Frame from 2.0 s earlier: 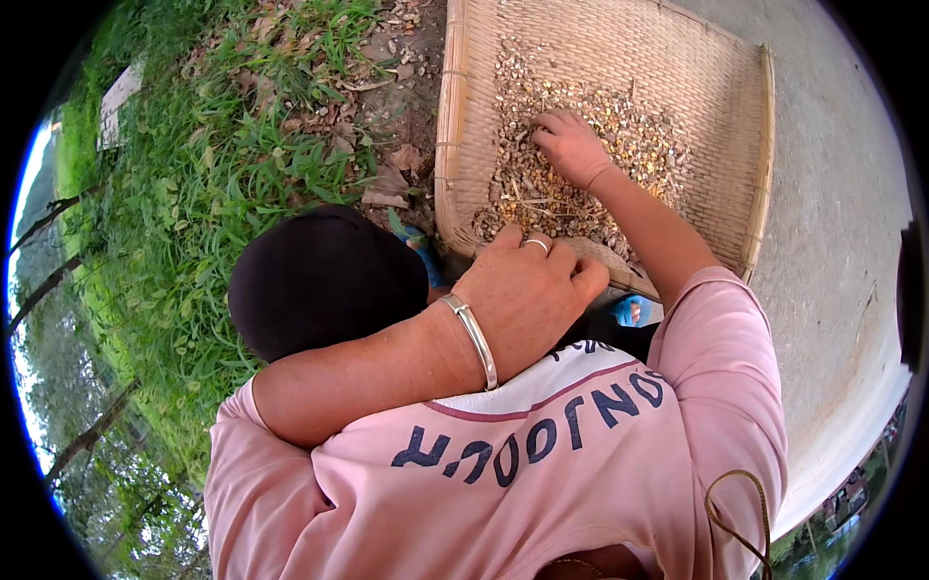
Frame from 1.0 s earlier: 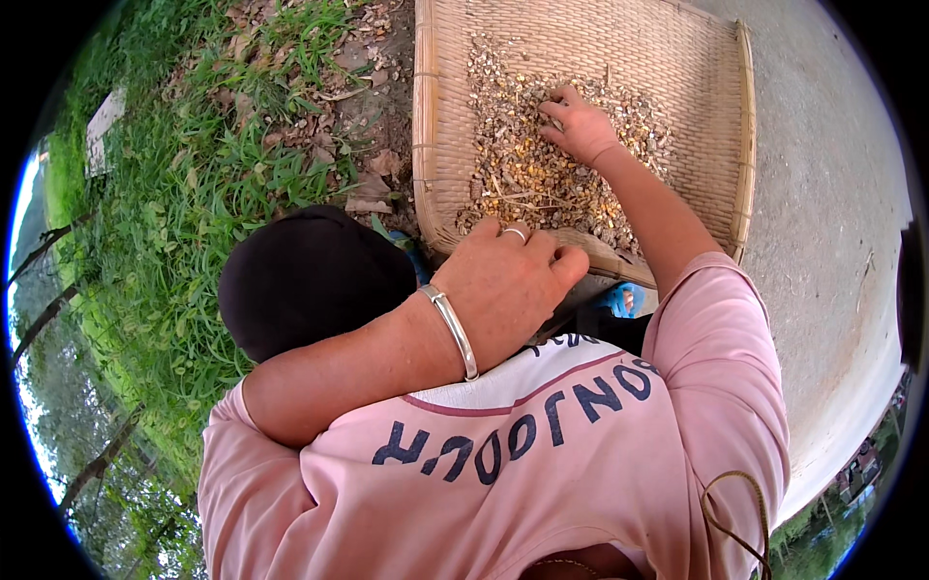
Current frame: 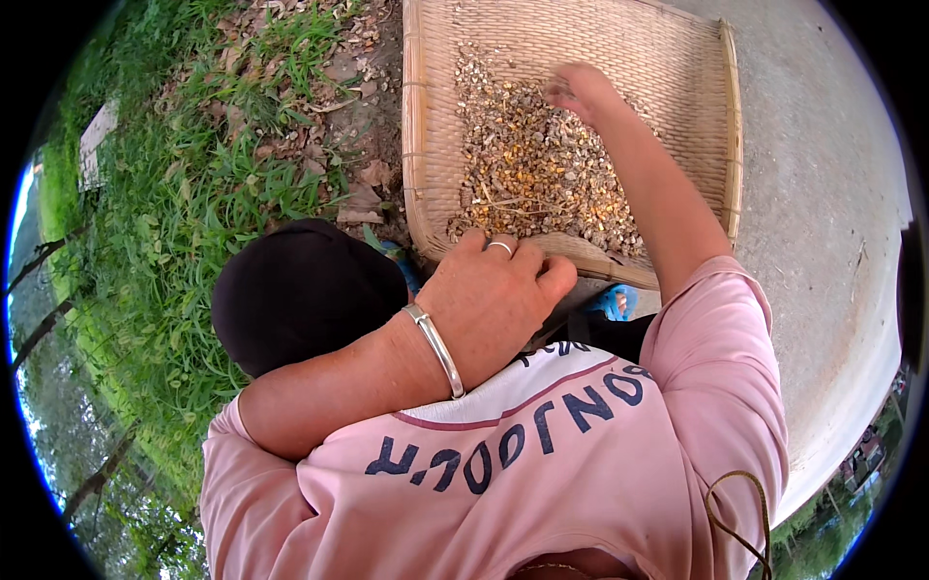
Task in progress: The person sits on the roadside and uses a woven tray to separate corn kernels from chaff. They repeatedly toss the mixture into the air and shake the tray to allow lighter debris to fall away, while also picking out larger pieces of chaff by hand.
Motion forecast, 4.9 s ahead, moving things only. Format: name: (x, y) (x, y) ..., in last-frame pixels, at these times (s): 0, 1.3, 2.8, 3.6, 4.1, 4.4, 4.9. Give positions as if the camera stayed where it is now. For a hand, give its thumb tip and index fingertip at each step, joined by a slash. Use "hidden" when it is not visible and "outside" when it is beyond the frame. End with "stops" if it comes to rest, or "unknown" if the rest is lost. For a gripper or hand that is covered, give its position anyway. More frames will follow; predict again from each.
left hand: (530, 321)/(547, 274) (540, 321)/(557, 278) (524, 318)/(537, 273) (534, 314)/(541, 291) (538, 320)/(542, 300) stops
right hand: (546, 61)/(535, 63) (562, 152)/(558, 113) (500, 136)/(485, 118) (483, 127)/(477, 118) (498, 187)/(494, 170) (483, 185)/(474, 179) (477, 198)/(469, 192)

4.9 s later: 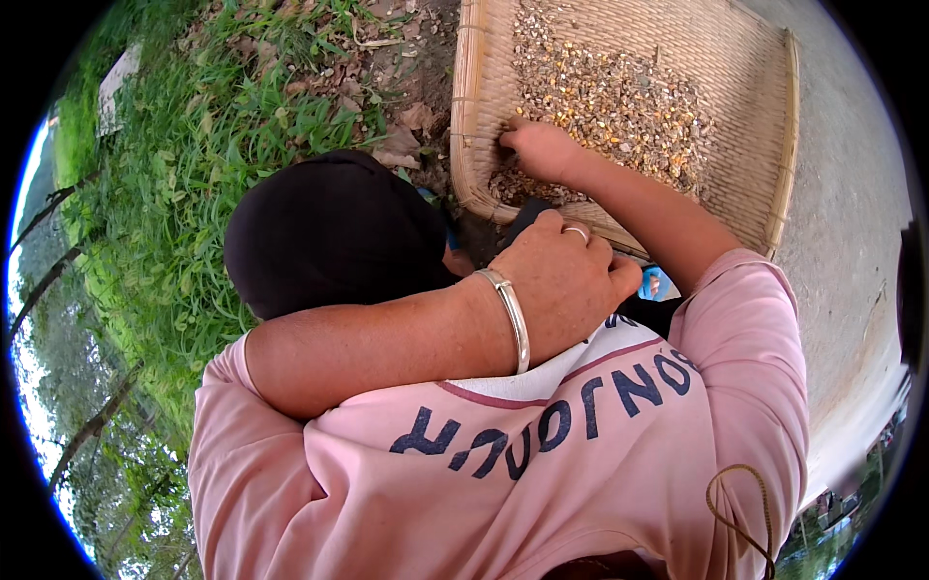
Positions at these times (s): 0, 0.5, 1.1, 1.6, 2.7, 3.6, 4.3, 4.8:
pile of corn kernels and chaff: (607, 123) (607, 123) (607, 123) (607, 123) (609, 122) (611, 116) (629, 117) (610, 119)
left hand: (587, 295)/(597, 276) (585, 291)/(593, 277) (583, 294)/(593, 279) (581, 310)/(594, 290) (597, 303)/(603, 287) (586, 292)/(598, 275) (572, 288)/(588, 263) (568, 239)/(578, 191)
right hand: (521, 155)/(512, 148) (523, 150)/(515, 146) (520, 143)/(516, 137) (478, 23)/(466, 20) (546, 161)/(537, 147) (555, 156)/(544, 142) (538, 99)/(533, 78) (689, 108)/(691, 83)

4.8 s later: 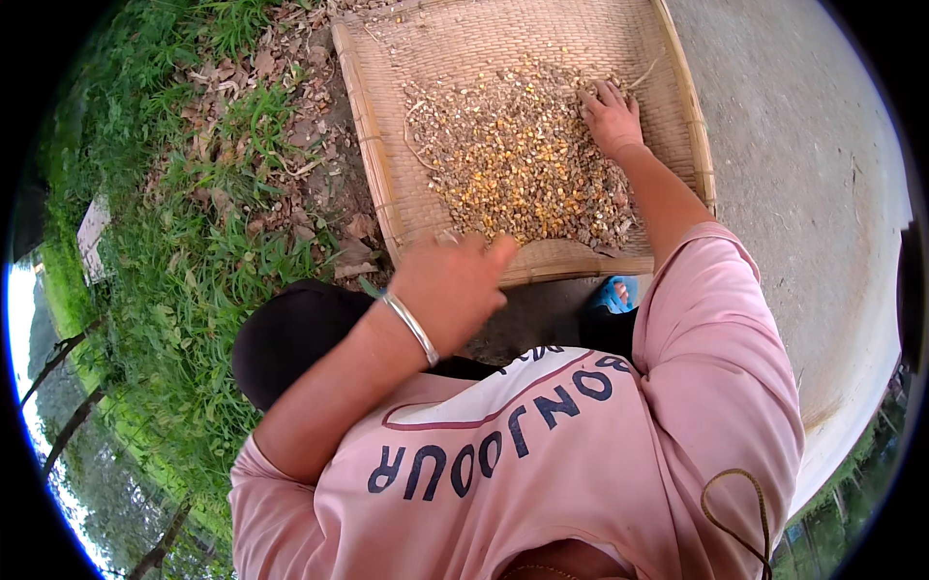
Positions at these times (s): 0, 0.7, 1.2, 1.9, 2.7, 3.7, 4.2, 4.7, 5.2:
woven bamboo tray: (525, 133) (525, 133) (525, 133) (525, 133) (525, 133) (529, 130) (525, 122) (525, 123) (518, 114)
handful of brown chaff: hidden hidden hidden (612, 108) (594, 98) (560, 61) (546, 58) (513, 60) (490, 47)
left hand: (495, 296)/(489, 252) (393, 156)/(358, 159) (389, 158)/(355, 160) (387, 157)/(355, 159) (381, 161)/(348, 164) (390, 150)/(355, 150) (391, 152)/(353, 151) (390, 156)/(354, 155) (393, 156)/(358, 157)
right hand: (586, 112)/(579, 87) (616, 150)/(602, 129) (623, 205)/(619, 205) (621, 147)/(613, 142) (605, 181)/(597, 183) (531, 79)/(546, 44) (564, 54)/(582, 30) (555, 114)/(571, 63) (468, 76)/(477, 28)

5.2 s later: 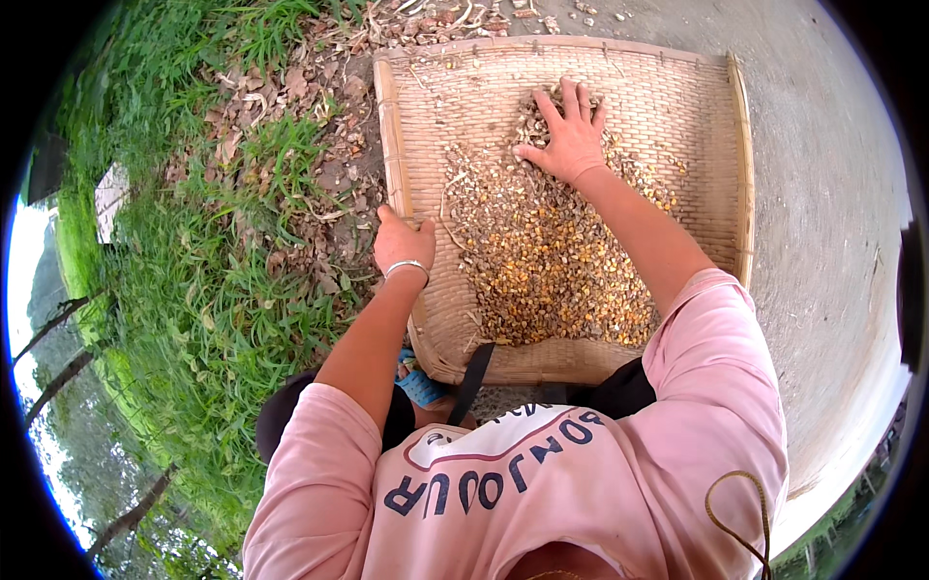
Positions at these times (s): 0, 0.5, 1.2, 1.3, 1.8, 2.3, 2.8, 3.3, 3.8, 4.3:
pile of corn kernels and chaff: (555, 244) (540, 233) (540, 233) (540, 233) (540, 233) (549, 235) (532, 242) (543, 243) (539, 243) (545, 232)
handful of brown chaff: (549, 116) (515, 103) (311, 165) hidden hidden hidden hidden hidden hidden hidden
right hand: (520, 145)/(538, 90) (497, 132)/(492, 97) (344, 147)/(346, 98) (414, 110)/(422, 70) (462, 100)/(480, 75) (536, 162)/(547, 106) (444, 129)/(457, 86) (508, 175)/(498, 135) (462, 173)/(447, 139) (458, 168)/(445, 153)

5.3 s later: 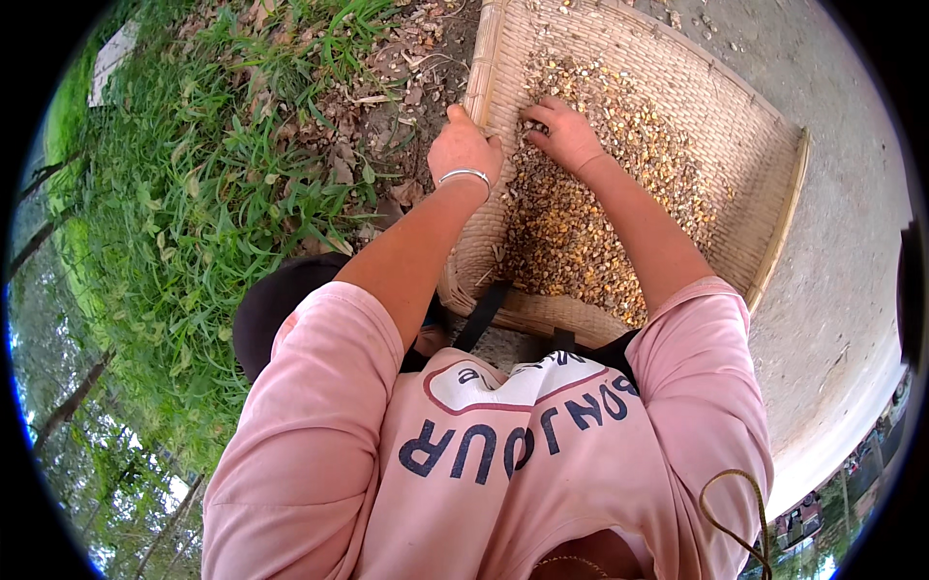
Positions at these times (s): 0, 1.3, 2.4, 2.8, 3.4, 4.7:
woven bamboo tray: (624, 177) (622, 171) (626, 164) (635, 162) (631, 154) (615, 157)
left hand: (496, 141)/(458, 125) (496, 140)/(455, 120) (493, 139)/(456, 123) (487, 141)/(455, 124) (479, 118)/(457, 99) (481, 115)/(461, 94)
right hand: (530, 137)/(527, 113) (530, 153)/(521, 142) (559, 61)/(559, 43) (572, 111)/(572, 101) (591, 172)/(590, 167) (738, 280)/(754, 269)

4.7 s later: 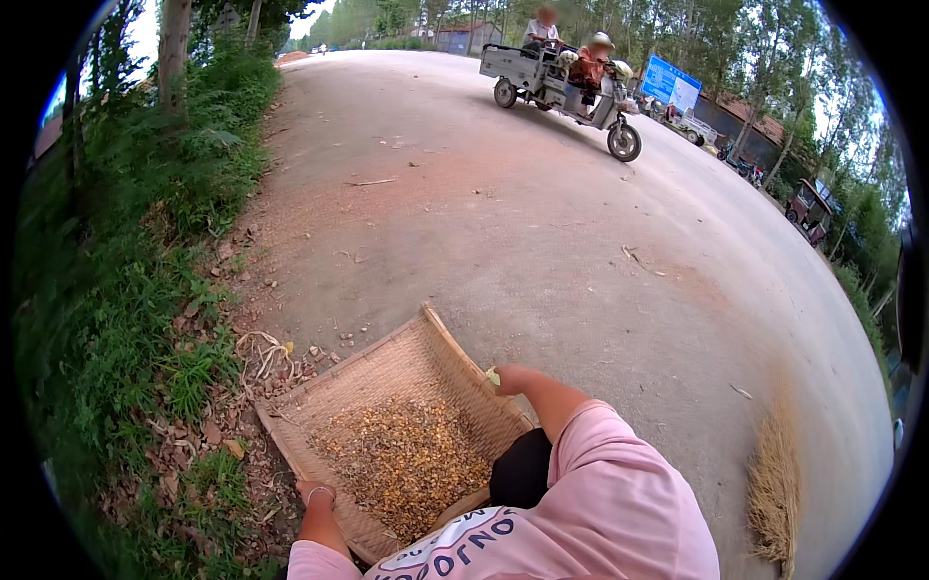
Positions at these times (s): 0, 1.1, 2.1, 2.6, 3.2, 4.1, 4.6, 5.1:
woven bamboo tray: (395, 442) (410, 439) (410, 460) (409, 458) stops
right hand: (495, 391)/(497, 375) (494, 377)/(498, 374) (475, 417)/(464, 410) (468, 417)/(461, 412) (467, 412)/(462, 412) (458, 424)/(454, 417) (412, 422)/(405, 418) (402, 440)/(400, 437)

